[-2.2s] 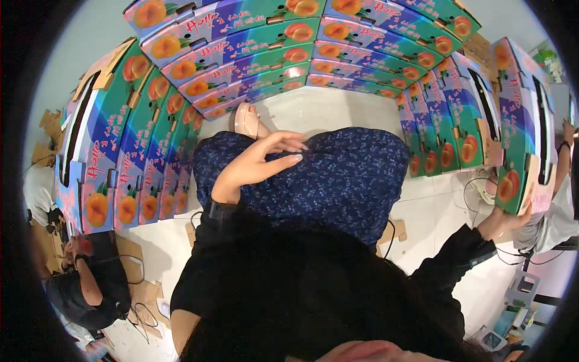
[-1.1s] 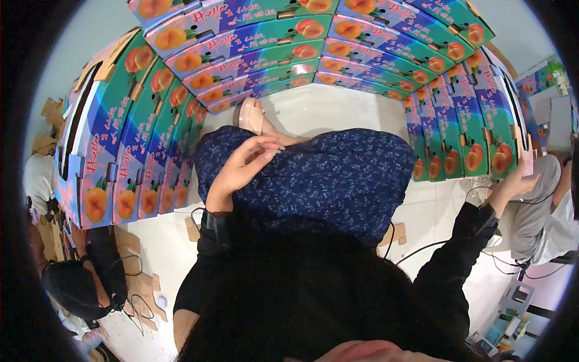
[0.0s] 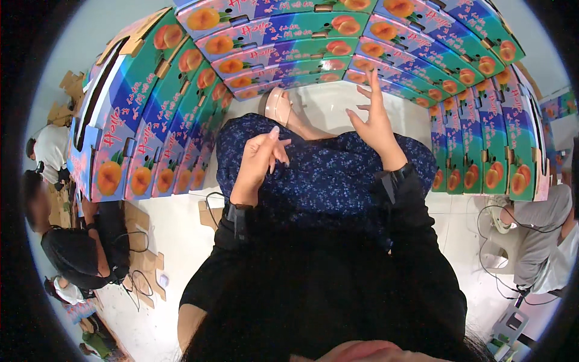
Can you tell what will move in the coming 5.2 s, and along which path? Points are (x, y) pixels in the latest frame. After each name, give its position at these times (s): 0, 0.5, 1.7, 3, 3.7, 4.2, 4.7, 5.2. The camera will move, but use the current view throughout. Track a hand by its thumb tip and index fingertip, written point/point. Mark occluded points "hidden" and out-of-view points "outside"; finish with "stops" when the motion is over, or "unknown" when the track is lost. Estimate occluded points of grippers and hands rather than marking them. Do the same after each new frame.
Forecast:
left hand: (279, 140)/(288, 137) (322, 153)/(304, 106) (295, 116)/(337, 112) (334, 152)/(334, 155) (231, 132)/(225, 128) (213, 148)/(216, 144) (211, 168)/(215, 162) (201, 174)/(205, 169)
right hand: (350, 108)/(376, 72) (365, 106)/(342, 96) (300, 199)/(292, 146) (329, 174)/(325, 167) (335, 154)/(333, 148) stops

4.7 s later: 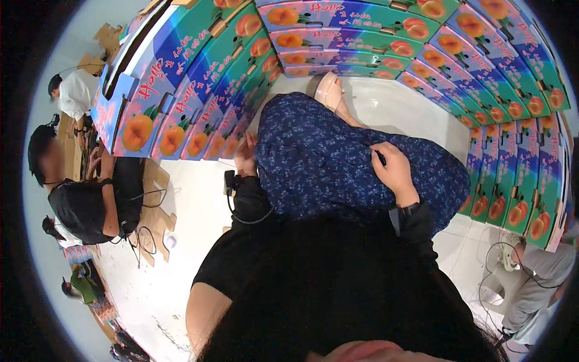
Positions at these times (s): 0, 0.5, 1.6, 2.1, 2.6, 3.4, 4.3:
left hand: (244, 139)/(249, 134) (231, 143)/(236, 139) (235, 133)/(237, 134) (238, 137)/(238, 133) (243, 143)/(244, 141) (231, 152)/(238, 150) (205, 149)/(186, 153)

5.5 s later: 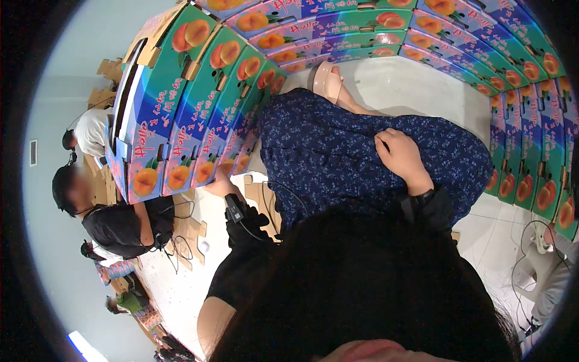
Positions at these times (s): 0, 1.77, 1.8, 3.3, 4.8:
colorful peach-print cardboard box: hidden (199, 222) (199, 222) (168, 259) (358, 87)
left hand: (213, 164)/(203, 165) (227, 181)/(215, 182) (224, 184)/(213, 186) (156, 221)/(144, 256) (375, 207)/(426, 219)

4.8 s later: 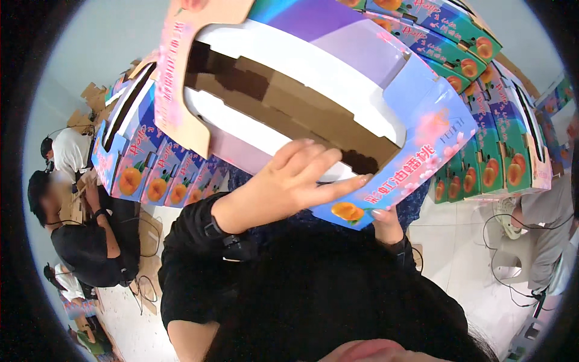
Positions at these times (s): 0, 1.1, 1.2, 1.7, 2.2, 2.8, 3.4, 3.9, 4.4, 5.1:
colorful peach-print cardboard box: (303, 104) (550, 136) (546, 129) (537, 125) (553, 136) (460, 151) (407, 113) (417, 110) (549, 153) (516, 132)
left hand: (321, 179)/(360, 176) (316, 175)/(321, 173) (315, 174)/(321, 172) (316, 172)/(322, 169) (311, 172)/(317, 166) (347, 144)/(304, 3) (326, 147)/(320, 84) (387, 129)/(385, 113) (366, 130)/(373, 110) (310, 127)/(313, 121)
right hand: (367, 213)/(364, 173) (570, 204)/(565, 188) (570, 192)/(563, 178) (567, 184)/(559, 170) (563, 208)/(557, 190) (519, 235)/(553, 202) (547, 196)/(549, 157) (457, 218)/(445, 184) (550, 242)/(548, 218) (543, 184)/(536, 175)

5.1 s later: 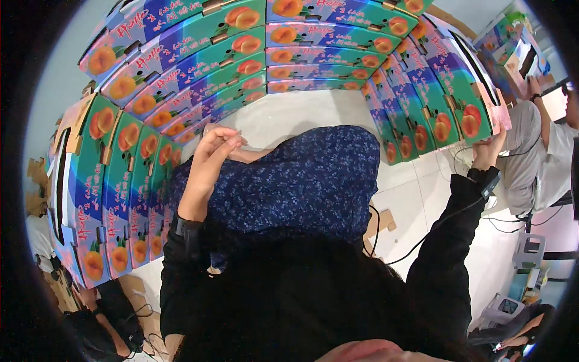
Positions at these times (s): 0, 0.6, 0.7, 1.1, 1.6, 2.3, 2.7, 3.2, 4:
left hand: (234, 141)/(235, 134) (220, 144)/(221, 131) (225, 152)/(222, 135) (166, 189)/(145, 175) (139, 205)/(139, 195) (164, 167)/(193, 147) (145, 197)/(147, 183) (124, 160)/(112, 153) (126, 142)/(109, 147)
right hand: (501, 122)/(490, 115) (412, 90)/(431, 66) (336, 103)/(357, 63) (256, 130)/(248, 107) (272, 118)/(272, 112) (267, 137)/(264, 124) (271, 142)/(266, 129) (272, 146)/(269, 142) (272, 149)/(271, 145)

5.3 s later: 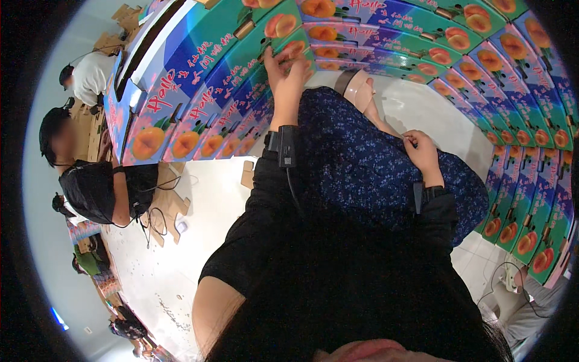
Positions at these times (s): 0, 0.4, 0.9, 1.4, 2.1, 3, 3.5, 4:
left hand: (300, 58)/(271, 47) (299, 57)/(271, 45) (300, 59)/(268, 47) (281, 36)/(276, 19) (282, 39)/(253, 26) (300, 42)/(247, 23) (374, 77)/(367, 59) (374, 78)/(368, 61)
right hand: (406, 140)/(406, 136) (404, 140)/(405, 135) (404, 140)/(405, 136) (405, 141)/(406, 136) (404, 142)/(405, 137) (404, 141)/(405, 136) (426, 113)/(433, 98) (441, 16)/(497, 29)

